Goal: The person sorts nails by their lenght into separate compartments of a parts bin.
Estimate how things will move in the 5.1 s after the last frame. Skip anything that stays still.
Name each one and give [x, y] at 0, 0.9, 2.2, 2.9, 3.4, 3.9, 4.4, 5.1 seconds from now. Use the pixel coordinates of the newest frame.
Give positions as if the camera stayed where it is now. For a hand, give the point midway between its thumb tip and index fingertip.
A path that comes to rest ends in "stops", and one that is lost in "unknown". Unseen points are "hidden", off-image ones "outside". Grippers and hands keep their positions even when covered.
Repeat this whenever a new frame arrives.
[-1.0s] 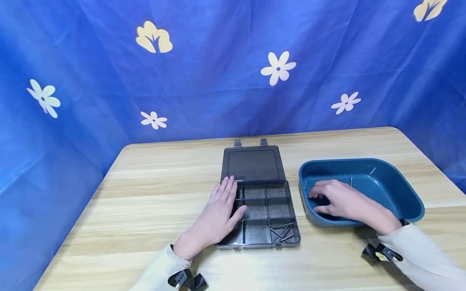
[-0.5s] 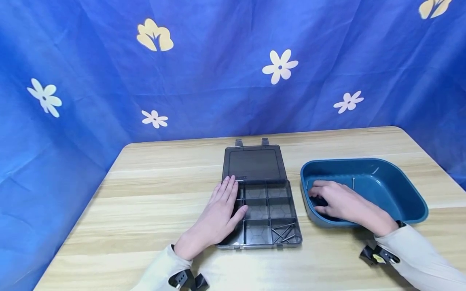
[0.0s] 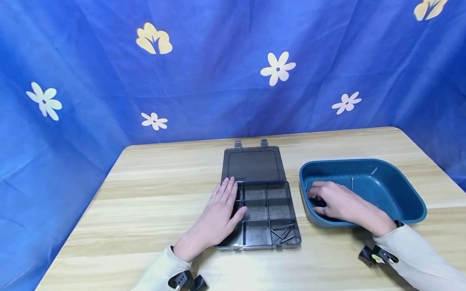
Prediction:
silver nail: hidden [317, 190] [279, 209] [267, 229] [260, 230] [254, 230] stops
right hand: [299, 204] [305, 192] [266, 212] [253, 233] [260, 229] [303, 194] [337, 184] [340, 182]

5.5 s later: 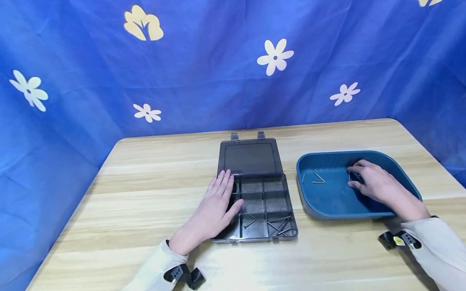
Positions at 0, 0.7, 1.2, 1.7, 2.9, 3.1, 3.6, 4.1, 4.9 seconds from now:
silver nail: [349, 177] [349, 177] [347, 177] [247, 232] stops
right hand: [337, 177] [337, 179] [334, 179] [333, 184] [366, 201] [373, 199] [358, 195] [338, 183] [312, 185]

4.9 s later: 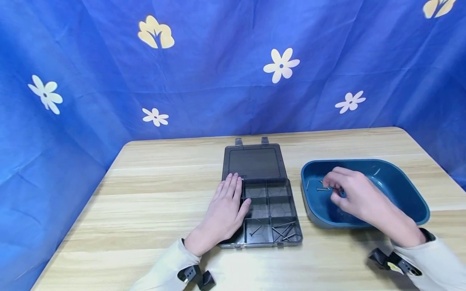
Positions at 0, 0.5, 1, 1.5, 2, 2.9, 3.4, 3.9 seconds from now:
right hand: [316, 191] [301, 195] [290, 201] [268, 215] [250, 222] [274, 201] [317, 180] [318, 180]

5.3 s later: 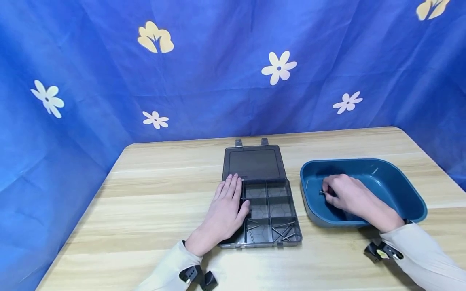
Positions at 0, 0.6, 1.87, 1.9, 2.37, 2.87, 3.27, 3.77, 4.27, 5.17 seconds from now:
silver nail: [323, 192] hidden [283, 215] [281, 217] [264, 231] [258, 238] [255, 233] stops
silver nail: [322, 183] [322, 183] [322, 183] [322, 183] [322, 183] [322, 183] [322, 183] hidden hidden [327, 194]
right hand: [315, 194] [307, 185] [267, 219] [265, 221] [249, 233] [249, 233] [281, 206] [312, 191] [317, 186] [315, 193]

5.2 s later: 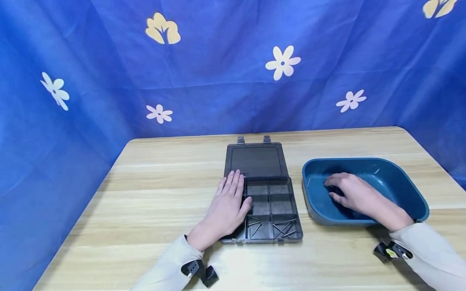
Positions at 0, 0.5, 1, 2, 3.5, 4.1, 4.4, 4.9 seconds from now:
silver nail: [328, 188] [328, 193] [327, 191] [308, 186] [258, 222] [259, 229] stops
right hand: [316, 190] [320, 195] [317, 194] [296, 187] [247, 218] [289, 190] [300, 184] [306, 181]

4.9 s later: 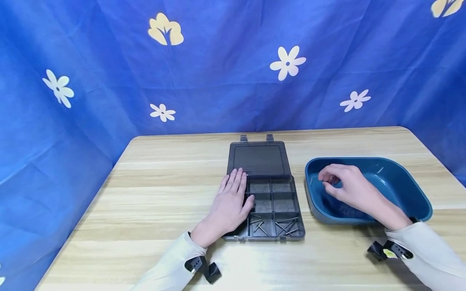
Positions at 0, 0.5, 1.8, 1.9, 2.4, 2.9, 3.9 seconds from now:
silver nail: hidden hidden [319, 189] [323, 191] [324, 182] [300, 192] hidden
right hand: [310, 183] [307, 184] [312, 191] [315, 192] [311, 183] [287, 195] unknown

